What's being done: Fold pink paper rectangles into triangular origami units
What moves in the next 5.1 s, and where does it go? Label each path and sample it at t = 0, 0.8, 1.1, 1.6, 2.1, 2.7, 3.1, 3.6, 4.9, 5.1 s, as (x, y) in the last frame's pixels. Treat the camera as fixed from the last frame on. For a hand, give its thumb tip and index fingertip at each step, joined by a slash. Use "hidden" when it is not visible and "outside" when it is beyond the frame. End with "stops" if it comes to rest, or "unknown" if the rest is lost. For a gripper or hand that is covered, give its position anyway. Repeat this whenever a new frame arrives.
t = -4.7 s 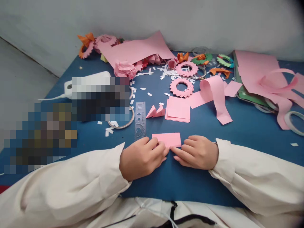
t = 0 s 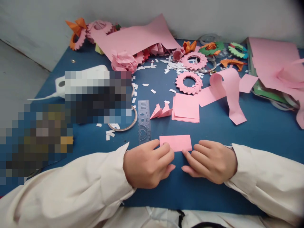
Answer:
small pink origami paper sheet: (175, 143) (176, 144) (172, 137) (174, 141) (176, 141) (175, 140) (173, 145) stops
left hand: (174, 164)/(170, 159) (173, 151)/(170, 138) (172, 153)/(170, 150) (174, 160)/(181, 154) (176, 161)/(180, 151) (173, 156)/(176, 146) (172, 166)/(174, 156) (175, 165)/(175, 157) (163, 141)/(159, 148) (166, 139)/(160, 135)
right hand: (183, 169)/(185, 157) (184, 154)/(194, 155) (188, 153)/(187, 139) (192, 135)/(186, 128) (189, 134)/(189, 132) (188, 142)/(179, 139) (188, 148)/(178, 143) (186, 148)/(177, 144) (186, 136)/(186, 136) (185, 138)/(183, 137)

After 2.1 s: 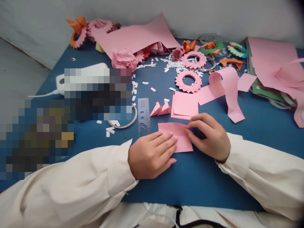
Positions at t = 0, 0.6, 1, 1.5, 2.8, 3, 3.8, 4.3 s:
small pink origami paper sheet: (175, 137) (174, 137) (172, 142) stops
left hand: (175, 157)/(179, 147) (172, 152)/(175, 143) (171, 162)/(173, 153) (174, 161)/(174, 153) (163, 138)/(158, 145) (165, 135)/(160, 131) (167, 145)/(173, 138) (168, 147)/(173, 139)
right hand: (188, 131)/(188, 129) (187, 139)/(178, 136) (186, 145)/(177, 140) (184, 145)/(176, 141) (184, 133)/(185, 133) (184, 135)/(182, 134) (182, 142)/(176, 140) (179, 145)/(173, 137)

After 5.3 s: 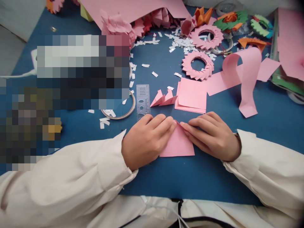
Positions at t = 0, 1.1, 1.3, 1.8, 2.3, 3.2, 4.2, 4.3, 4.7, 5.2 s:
left hand: (170, 134)/(176, 123) (170, 135)/(177, 125) (170, 135)/(176, 125) (170, 135)/(176, 126) (171, 141)/(176, 132) stops
right hand: (187, 131)/(183, 127) (183, 142)/(180, 133) (184, 141)/(181, 133) (185, 142)/(180, 130) (186, 139)/(180, 131) (186, 141)/(178, 119) (190, 143)/(192, 139) (187, 144)/(186, 134) (182, 144)/(178, 126) (182, 141)/(177, 125)

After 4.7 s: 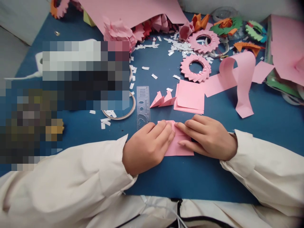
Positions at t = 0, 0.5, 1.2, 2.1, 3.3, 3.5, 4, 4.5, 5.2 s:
left hand: (171, 142)/(176, 133) (170, 141)/(175, 132) (170, 142)/(175, 133) (170, 140)/(181, 129) (168, 142)/(175, 130) (171, 145)/(178, 132) (172, 147)/(175, 138) (169, 148)/(175, 137) (167, 146)/(174, 138)
right hand: (181, 144)/(177, 126) (181, 141)/(176, 125) (188, 137)/(186, 134) (193, 143)/(203, 150) (184, 138)/(180, 132) (182, 140)/(179, 131) (183, 138)/(183, 136) (183, 139)/(182, 135) (183, 139)/(185, 137)

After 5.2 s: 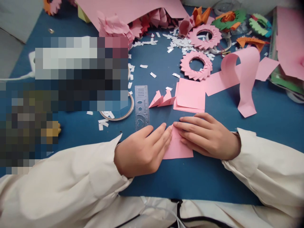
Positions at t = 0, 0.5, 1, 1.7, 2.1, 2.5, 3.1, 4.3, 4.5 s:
left hand: (166, 148)/(173, 139) (168, 149)/(174, 139) (171, 145)/(176, 136) (166, 141)/(175, 133) (166, 143)/(174, 133) (164, 146)/(171, 136) (169, 157)/(165, 150) (161, 144)/(154, 150) (164, 139)/(170, 132)
right hand: (184, 139)/(185, 138) (184, 138)/(176, 129) stops

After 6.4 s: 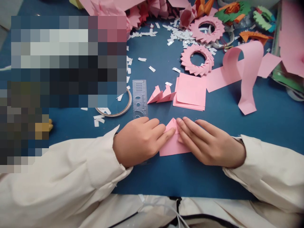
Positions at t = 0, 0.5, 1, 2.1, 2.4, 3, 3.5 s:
right hand: (183, 142)/(178, 130) (181, 136)/(178, 124) (179, 136)/(175, 120) (189, 134)/(177, 129) (188, 135)/(177, 130) (188, 138)/(177, 132) (178, 146)/(175, 131)

